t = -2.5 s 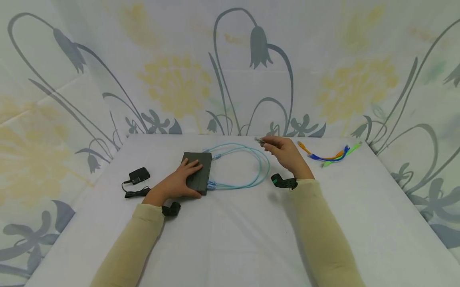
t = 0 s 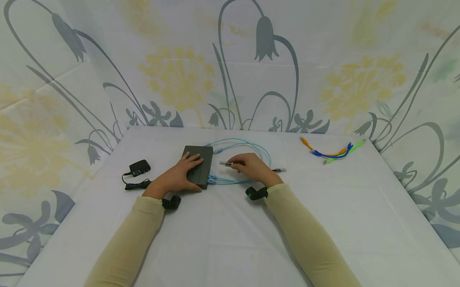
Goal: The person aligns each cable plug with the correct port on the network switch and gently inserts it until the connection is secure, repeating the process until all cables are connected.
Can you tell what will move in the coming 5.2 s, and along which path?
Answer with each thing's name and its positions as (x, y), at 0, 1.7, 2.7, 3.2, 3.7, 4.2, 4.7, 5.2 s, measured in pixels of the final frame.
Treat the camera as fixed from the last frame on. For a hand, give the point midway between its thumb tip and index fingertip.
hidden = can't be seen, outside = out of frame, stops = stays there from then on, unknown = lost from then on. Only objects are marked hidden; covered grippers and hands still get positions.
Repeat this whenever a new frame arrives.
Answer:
short black ethernet cable: (229, 164) (265, 174) (264, 175) stops
right hand: (231, 164) (224, 172) (222, 172) stops

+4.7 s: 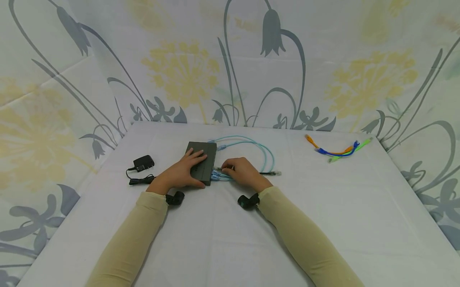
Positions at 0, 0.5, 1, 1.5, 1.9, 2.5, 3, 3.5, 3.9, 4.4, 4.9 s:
short black ethernet cable: (267, 173) (265, 174) (264, 173) (262, 174) (263, 174) (264, 174) (268, 174) (269, 173) (249, 173) stops
right hand: (223, 170) (222, 170) (222, 169) (222, 169) (222, 169) (222, 170) (224, 171) (226, 171) (232, 165) (242, 159) (253, 154)

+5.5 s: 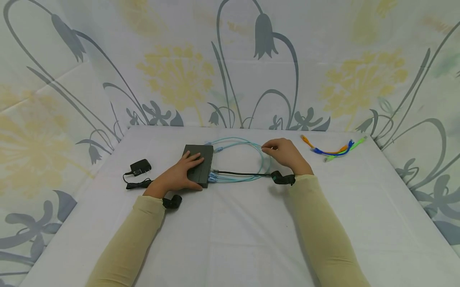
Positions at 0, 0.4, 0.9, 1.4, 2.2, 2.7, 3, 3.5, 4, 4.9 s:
right hand: (264, 149) (272, 147) (281, 143) (289, 142) (301, 143) (309, 143) (312, 146) (314, 148) (315, 151) (318, 155)

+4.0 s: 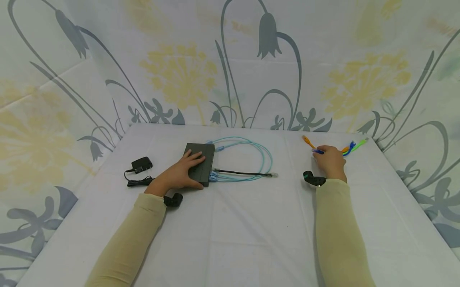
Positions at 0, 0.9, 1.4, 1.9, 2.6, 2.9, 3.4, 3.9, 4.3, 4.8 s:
short dark blue ethernet cable: (345, 154) (346, 155) (346, 155) (346, 150) (337, 164) (336, 170) (334, 167) (287, 158) (285, 159) (280, 159)
right hand: (316, 151) (319, 155) (318, 154) (315, 151) (304, 151) (299, 153) (291, 155) (286, 157) (283, 158) (279, 159)

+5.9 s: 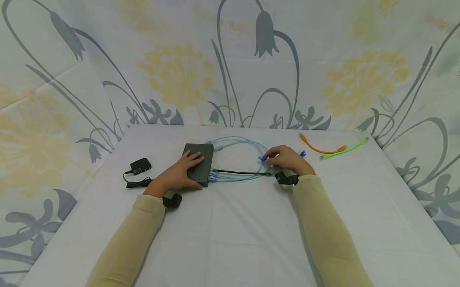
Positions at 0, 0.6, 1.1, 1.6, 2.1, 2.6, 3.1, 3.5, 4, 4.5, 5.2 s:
short dark blue ethernet cable: (264, 159) (258, 159) (255, 160) (250, 160) (246, 162) (243, 162) (241, 162) (238, 163) (235, 164) (232, 166) (228, 165)
right hand: (266, 160) (261, 162) (257, 161) (253, 162) (249, 163) (245, 163) (242, 163) (240, 163) (237, 165) (233, 166) (230, 165)

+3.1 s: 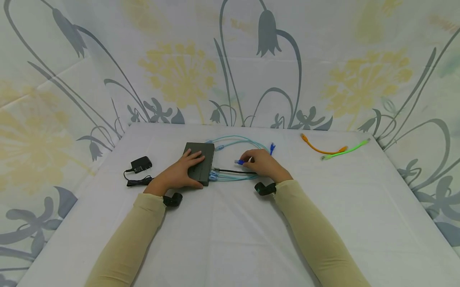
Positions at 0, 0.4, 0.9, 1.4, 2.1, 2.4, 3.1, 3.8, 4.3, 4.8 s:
short dark blue ethernet cable: (242, 162) (239, 163) (236, 164) (232, 165) (229, 165) (226, 165) (222, 165) (220, 166) stops
right hand: (243, 163) (241, 163) (238, 164) (234, 165) (230, 164) (228, 164) (224, 164) stops

